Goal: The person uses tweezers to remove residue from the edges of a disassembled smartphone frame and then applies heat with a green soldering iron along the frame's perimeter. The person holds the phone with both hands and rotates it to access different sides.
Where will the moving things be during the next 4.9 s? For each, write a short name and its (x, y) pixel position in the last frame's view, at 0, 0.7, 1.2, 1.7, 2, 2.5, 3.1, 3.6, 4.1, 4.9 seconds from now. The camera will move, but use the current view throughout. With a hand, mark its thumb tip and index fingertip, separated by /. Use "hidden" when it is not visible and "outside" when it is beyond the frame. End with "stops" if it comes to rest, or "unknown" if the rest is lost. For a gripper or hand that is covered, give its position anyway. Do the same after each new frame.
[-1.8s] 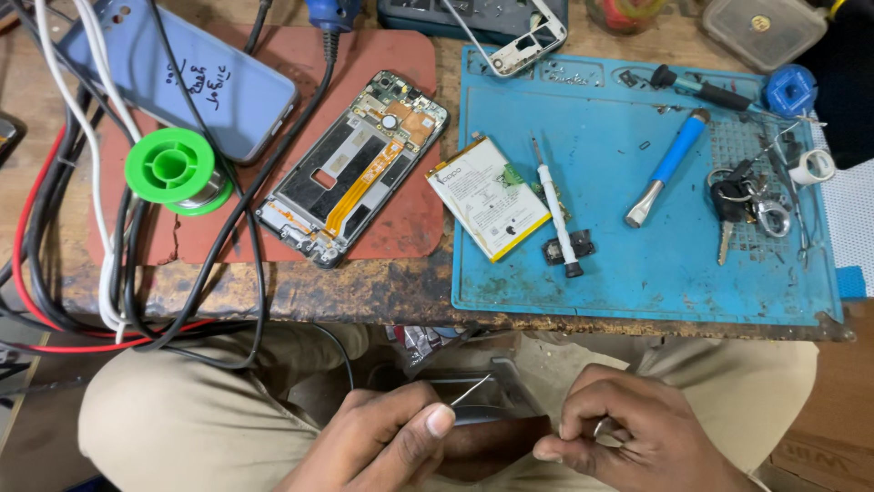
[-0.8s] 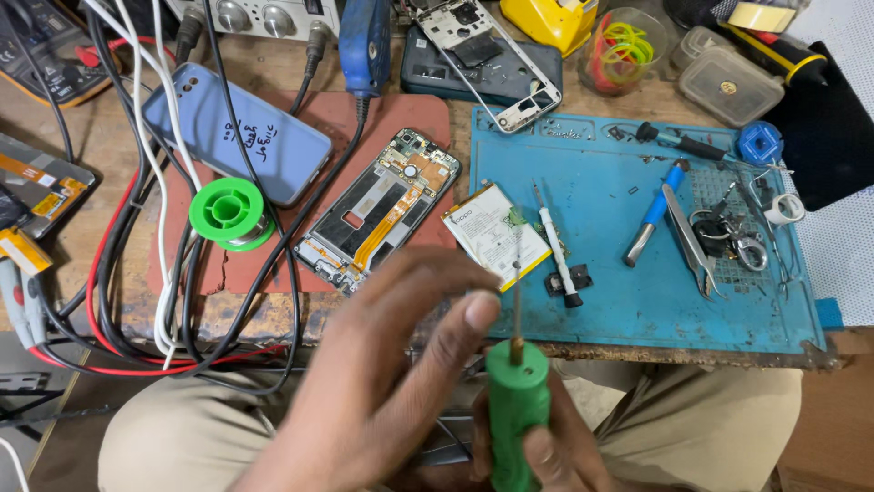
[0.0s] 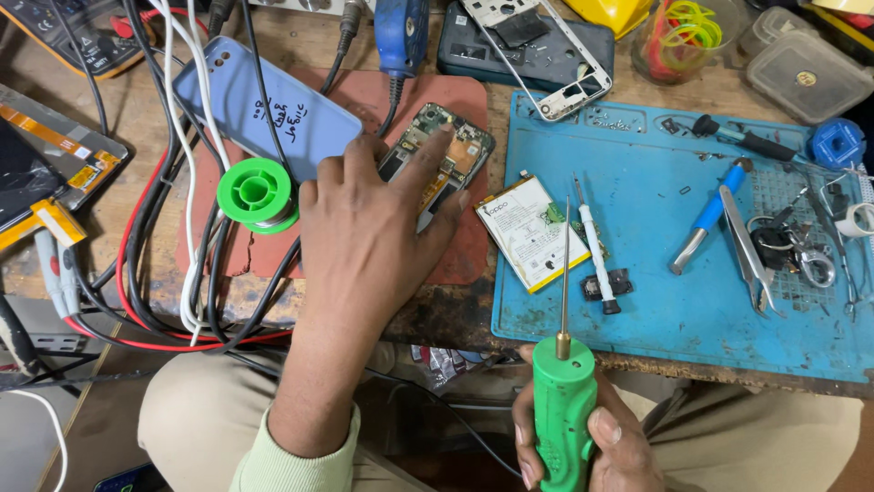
disassembled smartphone frame: (429, 171) (332, 191) (353, 234) (467, 306) (356, 263) (537, 386) (566, 378) (592, 272) (605, 276) (598, 283)
green soldering iron tool with thin metal tip: (564, 413) (508, 376) (417, 216) (429, 216) stops
curved metal tweezers: (744, 246) (744, 246) (744, 246) (744, 246) (744, 238) (822, 227) (750, 286) (698, 321) (725, 301) (725, 301)
left hand: (461, 197)/(442, 126) (373, 202)/(283, 99) (367, 274)/(287, 116) (421, 239)/(465, 155) (288, 216)/(372, 139) (449, 285)/(538, 241) (465, 280)/(543, 233) (566, 195)/(542, 155) (536, 220)/(534, 157) (478, 217)/(520, 162)
right hand: (605, 409)/(529, 347) (502, 356)/(513, 271) (391, 198)/(449, 140) (793, 190)/(812, 182) (733, 254)/(776, 238) (797, 242)/(815, 230) (813, 314)/(740, 291) (636, 353)/(669, 306) (694, 316)/(719, 312) (681, 306)/(712, 304)

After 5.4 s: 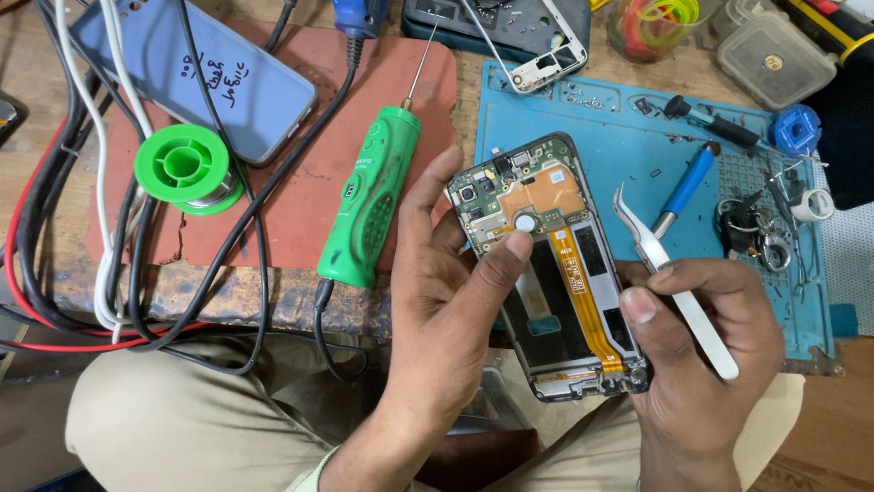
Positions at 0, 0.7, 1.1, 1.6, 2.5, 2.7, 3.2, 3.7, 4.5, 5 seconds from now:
disassembled smartphone frame: (548, 268) (547, 302) (554, 310) (548, 309) (550, 319) (539, 313) (526, 331) (526, 278) (497, 408) (497, 410)
curved metal tweezers: (676, 287) (788, 284) (769, 301) (716, 273) (721, 276) (747, 291) (747, 281) (700, 298) (572, 390) (569, 399)
left hand: (518, 241)/(459, 153) (550, 279)/(495, 164) (558, 291)/(506, 168) (550, 285)/(497, 162) (538, 290)/(502, 170) (547, 270)/(496, 163) (580, 299)/(493, 166) (579, 326)/(459, 167) (409, 320)/(504, 299) (415, 319)/(509, 301)
right hand: (639, 294)/(664, 298) (761, 285)/(754, 239) (783, 336)/(761, 290) (738, 288)/(699, 265) (733, 275)/(707, 262) (758, 298)/(734, 289) (763, 302)/(734, 283) (702, 302)/(704, 272) (520, 381)/(542, 340) (532, 406)/(540, 360)

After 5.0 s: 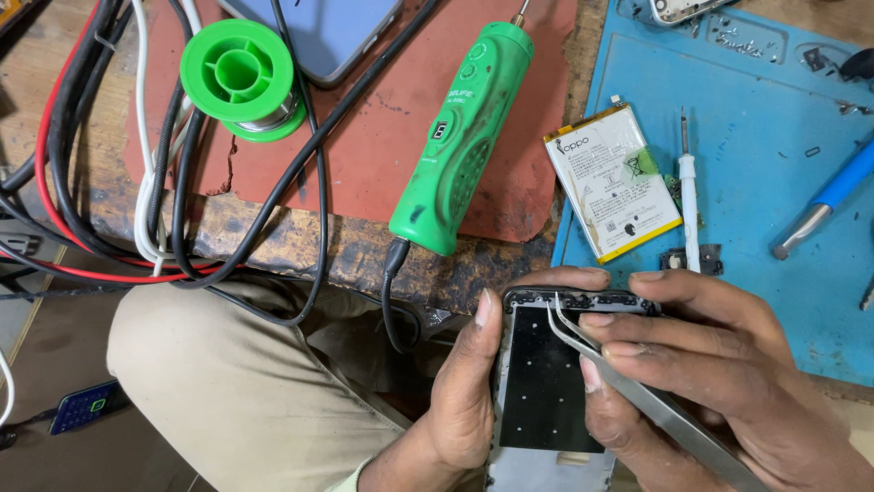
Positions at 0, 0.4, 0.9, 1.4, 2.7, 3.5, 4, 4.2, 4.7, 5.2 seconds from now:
disassembled smartphone frame: (563, 403) (554, 414) (552, 414) (550, 418) (559, 402) (557, 399) (556, 402) (556, 405) (554, 410) (546, 409)
curved metal tweezers: (655, 407) (620, 420) (619, 424) (621, 429) (720, 354) (702, 365) (660, 348) (646, 349) (662, 367) (663, 362)
left hand: (480, 288)/(589, 282) (498, 304)/(610, 307) (493, 305)/(601, 307) (491, 304)/(607, 311) (490, 280)/(598, 291) (482, 273)/(590, 285) (490, 282)/(596, 304) (498, 282)/(603, 307) (492, 280)/(607, 306) (488, 281)/(597, 306)
right hand: (601, 404)/(623, 357) (566, 409)/(584, 363) (566, 410)/(584, 375) (564, 413)/(584, 372) (655, 330)/(663, 296) (645, 352)/(669, 333) (636, 370)/(652, 343) (617, 365)/(631, 332) (629, 387)/(649, 352) (626, 373)/(652, 351)

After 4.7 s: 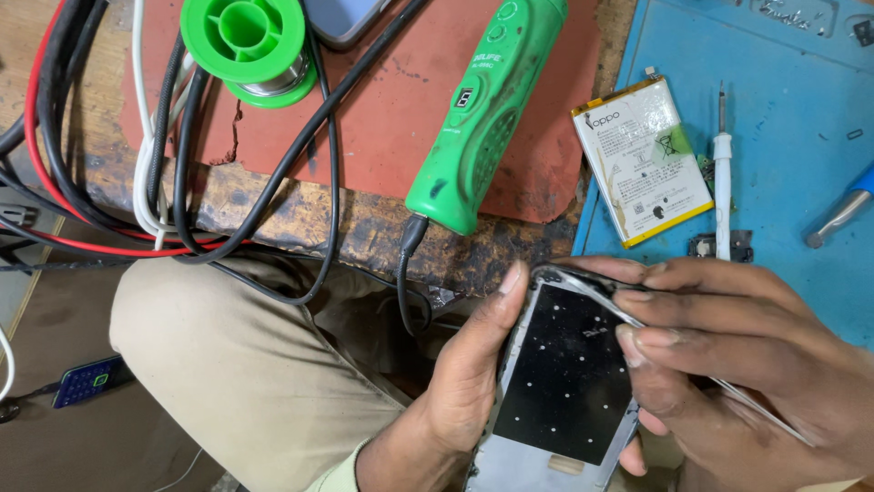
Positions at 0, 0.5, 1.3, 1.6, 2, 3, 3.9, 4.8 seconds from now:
disassembled smartphone frame: (563, 394) (554, 392) (554, 395) (557, 393) (625, 323) (592, 258) (589, 252) (594, 226)
green soldering iron tool with thin metal tip: (486, 109) (486, 109) (486, 109) (486, 109) (486, 109) (486, 109) (415, 117) (387, 51)
curved metal tweezers: (676, 353) (677, 348) (683, 355) (697, 360) (810, 299) (691, 226) (647, 224) (714, 270)
left hand: (502, 260)/(621, 290) (498, 261)/(611, 289) (494, 272)/(607, 289) (491, 255)/(608, 280) (456, 223)/(575, 192) (416, 283)/(470, 163) (397, 210)/(347, 85) (466, 313)/(319, 146)
right hand: (640, 372)/(664, 337) (637, 358)/(667, 336) (625, 363)/(664, 334) (644, 360)/(686, 332) (775, 339)/(805, 329) (556, 361)/(660, 217) (564, 329)/(626, 208) (601, 330)/(658, 190)

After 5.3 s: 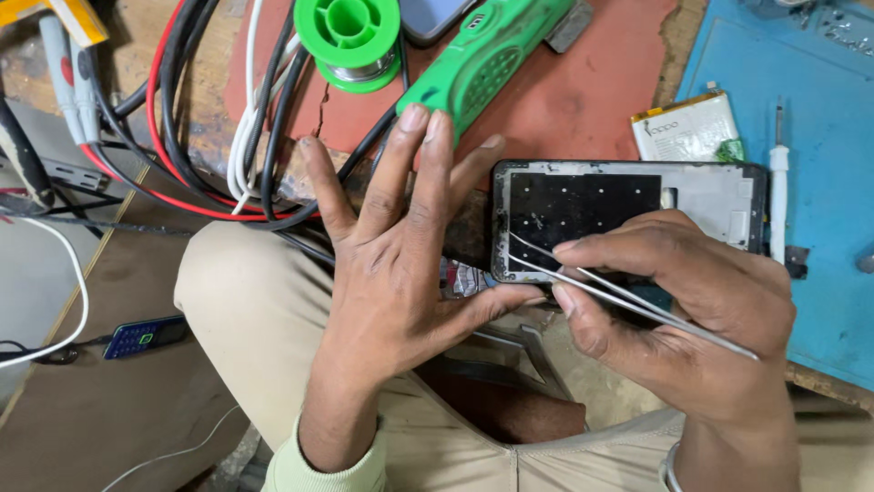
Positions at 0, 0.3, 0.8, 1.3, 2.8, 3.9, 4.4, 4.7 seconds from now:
green soldering iron tool with thin metal tip: (485, 55) (488, 59) (451, 102) stops
curved metal tweezers: (635, 303) (646, 285) (648, 245) (650, 245) (644, 261) (645, 257) (652, 261) (657, 263)
left hand: (540, 294)/(429, 127) (534, 291)/(436, 120) (530, 279)/(473, 249) (520, 288)/(481, 237) (512, 284)/(479, 237) (512, 290)/(479, 268) stops
right hand: (565, 282)/(580, 235) (563, 275)/(573, 245) (567, 256)/(606, 229) (568, 253)/(606, 225) (564, 271)/(592, 248) (555, 271)/(601, 236) (542, 260)/(581, 226) (556, 257)/(604, 227)

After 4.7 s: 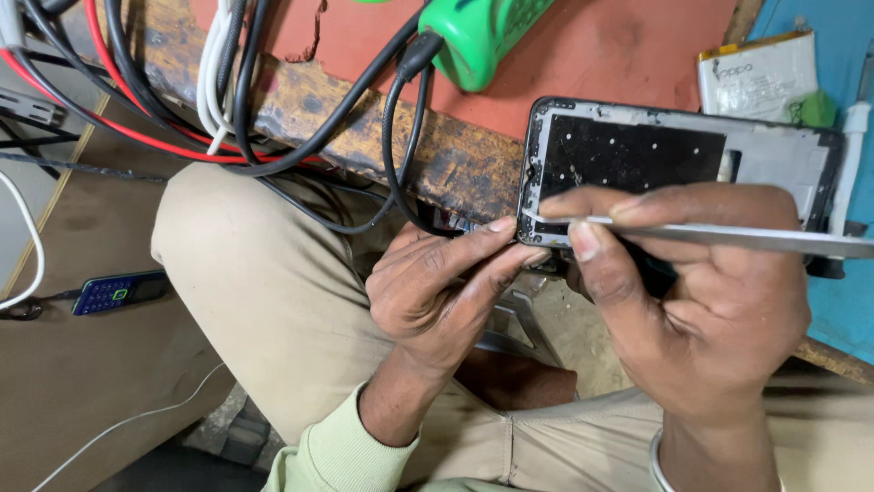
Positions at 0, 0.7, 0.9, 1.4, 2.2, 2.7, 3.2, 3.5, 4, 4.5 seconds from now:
curved metal tweezers: (710, 234) (707, 229) (703, 234) (704, 230) (703, 228) (701, 242) (702, 223) (704, 229) (704, 254) (697, 271)
right hand: (589, 222)/(650, 190) (597, 222)/(668, 188) (589, 235)/(641, 201) (609, 263)/(643, 213) (570, 233)/(616, 183) (574, 238)/(628, 194) (586, 223)/(622, 191) (591, 224)/(641, 188) (599, 243)/(641, 196) (575, 233)/(615, 186)

